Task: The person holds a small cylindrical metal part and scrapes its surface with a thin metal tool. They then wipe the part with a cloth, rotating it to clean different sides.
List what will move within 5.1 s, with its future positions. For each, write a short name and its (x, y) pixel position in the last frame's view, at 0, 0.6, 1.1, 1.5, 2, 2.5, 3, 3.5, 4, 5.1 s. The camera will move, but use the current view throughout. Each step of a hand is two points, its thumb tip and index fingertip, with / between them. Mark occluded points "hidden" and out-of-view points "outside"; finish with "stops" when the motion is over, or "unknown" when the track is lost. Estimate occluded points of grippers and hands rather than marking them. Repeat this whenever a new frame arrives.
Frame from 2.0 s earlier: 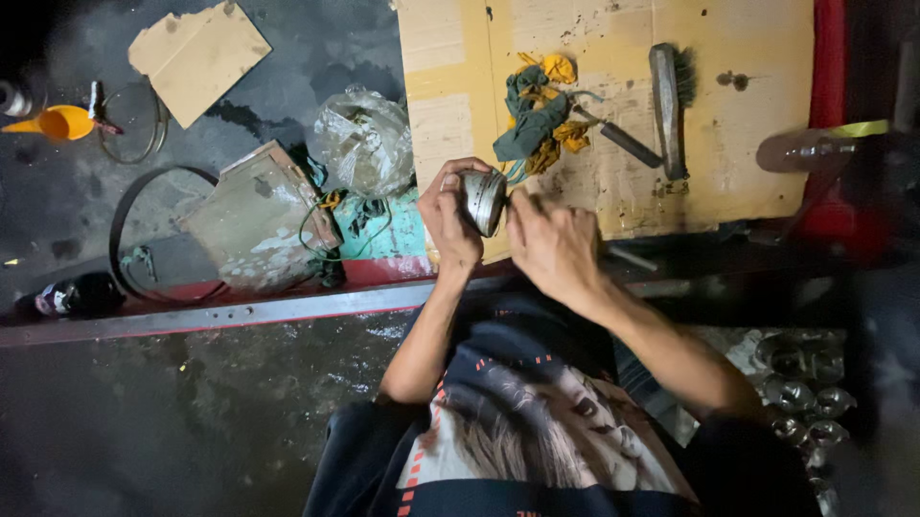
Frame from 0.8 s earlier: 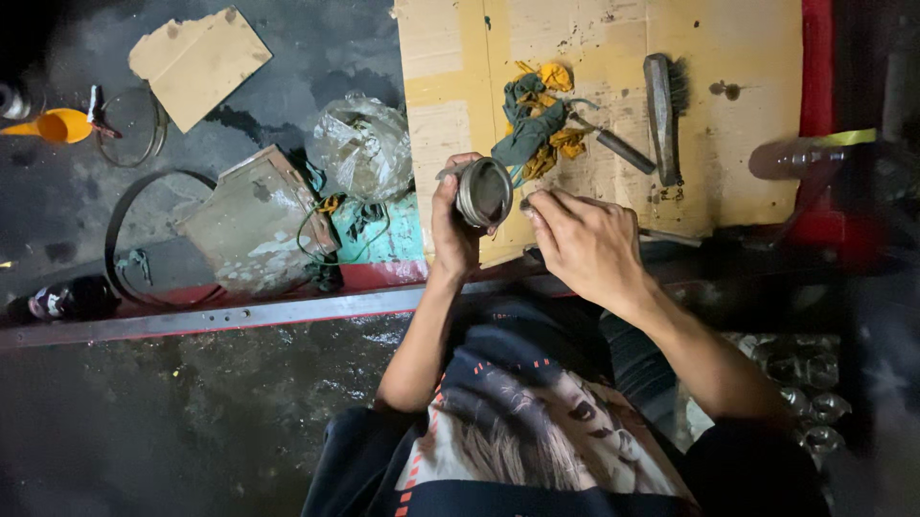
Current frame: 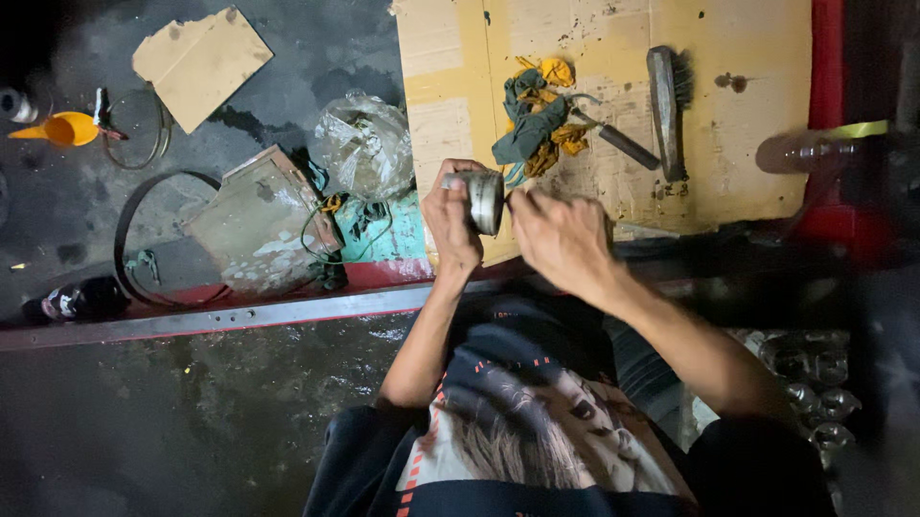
thin metal scraping tool: (621, 225) (607, 241) (611, 231) (616, 210) (606, 214) (608, 215) (645, 217) (636, 217) (622, 224) (618, 234)
right hand: (517, 219)/(523, 221) (511, 227)/(514, 214) (529, 225)/(520, 215) (535, 222)/(516, 200) (528, 229)/(510, 195) (532, 221)/(508, 199) (548, 186)/(548, 183) (520, 211)/(525, 206) stops

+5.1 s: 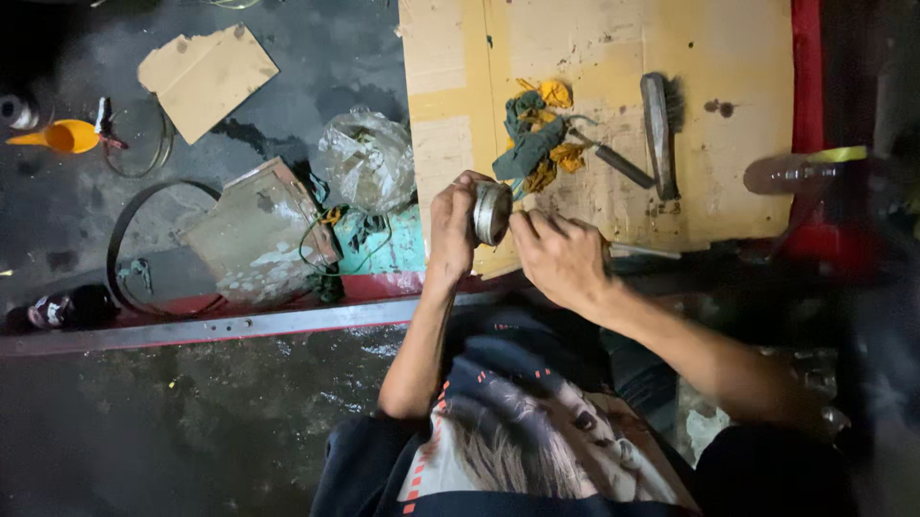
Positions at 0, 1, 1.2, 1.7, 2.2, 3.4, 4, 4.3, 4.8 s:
thin metal scraping tool: (615, 247) hidden hidden hidden (633, 252) (611, 218) (611, 200) (621, 204) (601, 215)
left hand: (464, 182)/(495, 195) (459, 174)/(503, 179) (463, 183)/(499, 177) (466, 205)/(508, 199) (483, 210)/(500, 197) (472, 192)/(486, 190) (475, 194)/(487, 195) (467, 191)/(485, 188) (475, 192)/(483, 191)
right hand: (522, 225)/(523, 216) (561, 196)/(567, 198) (549, 216)/(554, 212) (544, 222)/(552, 219) (539, 239)/(535, 236) (534, 232)/(523, 215) (533, 232)/(526, 204) (549, 238)/(533, 206) (532, 232)/(520, 217)

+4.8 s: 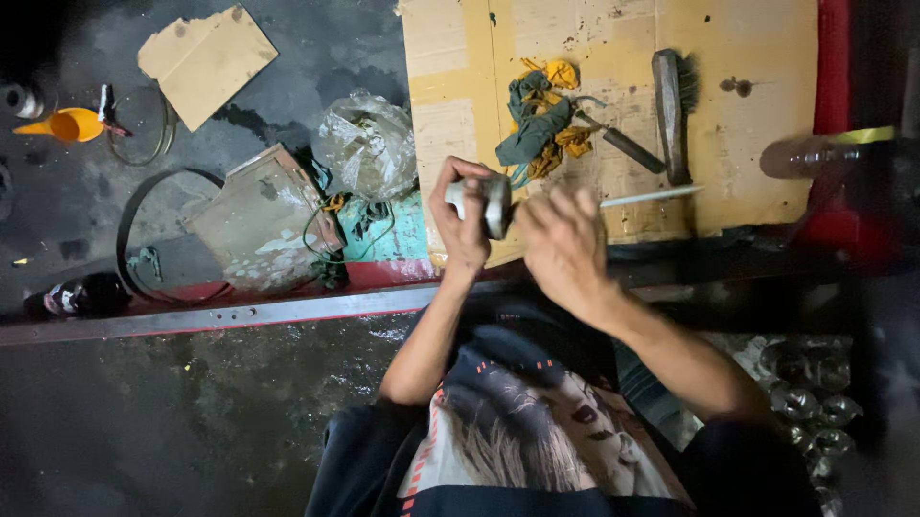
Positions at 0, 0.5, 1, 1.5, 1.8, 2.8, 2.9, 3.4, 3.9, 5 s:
cylindrical metal piston: (489, 205) (490, 203) (489, 203) (499, 203) (501, 203) (493, 194) (484, 193) (485, 190) (479, 193) (460, 201)
thin metal scraping tool: (608, 203) (603, 210) (599, 211) (614, 188) (616, 168) (629, 203) (631, 204) (644, 228) (636, 238) hidden
left hand: (476, 180)/(486, 179) (473, 183)/(484, 181) (473, 176)/(487, 181) (481, 179)/(492, 182) (478, 173)/(500, 177) (448, 166)/(509, 181) (444, 164)/(502, 185) (443, 170)/(505, 165) (427, 173)/(506, 158) (420, 171)/(457, 167)
right hand: (537, 220)/(524, 205) (526, 225)/(525, 217) (525, 224)/(517, 205) (536, 209)/(525, 187) (543, 185)/(531, 177) (541, 195)/(543, 185) (544, 198)/(543, 187) (557, 215)/(544, 203) (537, 217)/(533, 212) (570, 222)/(559, 200)

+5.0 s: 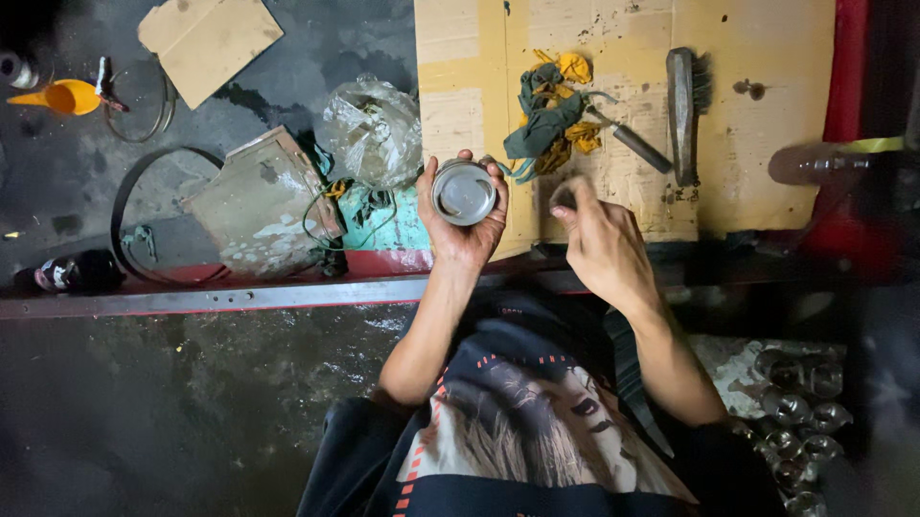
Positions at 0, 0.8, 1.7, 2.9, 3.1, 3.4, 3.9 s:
cylindrical metal piston: (464, 192) (496, 198) (496, 180) (489, 206) (488, 203) (493, 208) (504, 203)
thin metal scraping tool: hidden (602, 231) (624, 210) (623, 251) (620, 254) (619, 252) (612, 248)
left hand: (426, 161)/(464, 158) (479, 171)/(486, 160) (462, 158)/(491, 146) (455, 167)/(486, 166) (448, 163)/(492, 157) (473, 174)/(494, 181) (488, 173)/(498, 173)
right hand: (575, 219)/(565, 196) (520, 221)/(522, 221) (542, 192)/(529, 172) (527, 226)/(530, 215) (536, 236)/(526, 210) (535, 236)/(528, 227) (535, 232)/(533, 230)

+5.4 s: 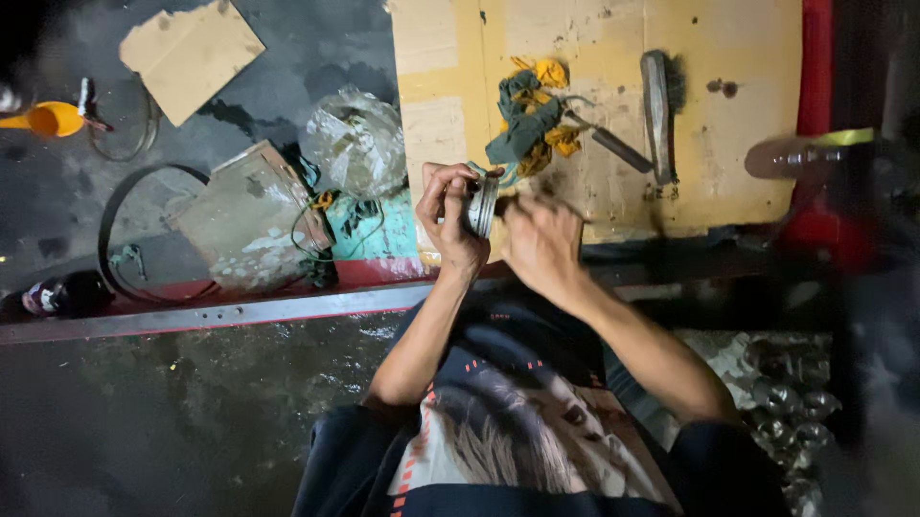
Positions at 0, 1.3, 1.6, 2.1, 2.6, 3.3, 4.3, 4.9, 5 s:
cylindrical metal piston: (479, 207) (467, 208) (469, 201) (477, 200) (458, 184) (457, 202) (465, 205) (466, 211) (469, 212)
thin metal scraping tool: (592, 221) (588, 221) (580, 218) (583, 212) (635, 177) hidden hidden hidden (640, 236)
left hand: (458, 177)/(472, 177) (440, 185)/(460, 186) (444, 178)/(459, 175) (459, 175)/(467, 175) (427, 159)/(441, 154) (425, 171)/(447, 172) (432, 171)/(455, 174) (431, 175)/(448, 176) (436, 176)/(458, 174)
right hand: (512, 235)/(514, 226) (518, 231)/(511, 216) (510, 219)/(507, 207) (511, 236)/(516, 229) (556, 158)/(540, 143) (539, 202)/(538, 196) (542, 206)/(545, 191) (531, 217)/(530, 205) (524, 222)/(526, 214)

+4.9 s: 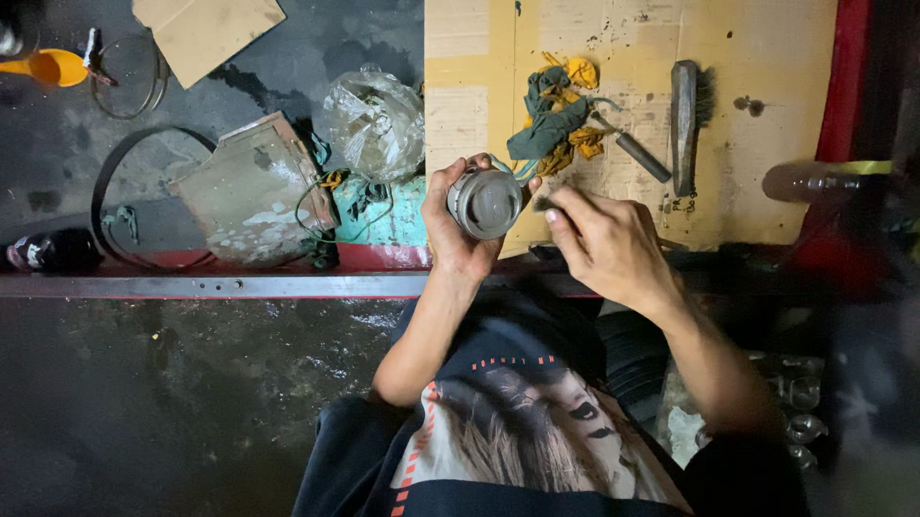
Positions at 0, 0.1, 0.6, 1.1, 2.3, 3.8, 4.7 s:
thin metal scraping tool: hidden (660, 244) (637, 239) (613, 239) hidden hidden (669, 227)
left hand: (453, 162)/(470, 165) (458, 164)/(480, 164) (476, 165)/(494, 170) (468, 163)/(483, 167) (488, 173)/(500, 172) (490, 170)/(502, 173) (469, 159)/(486, 159)
right hand: (551, 215)/(551, 202) (543, 220)/(545, 211) (525, 211)/(531, 211) (525, 211)/(530, 198) (521, 222)/(520, 221) (521, 217)/(519, 214) (596, 154)/(598, 150)

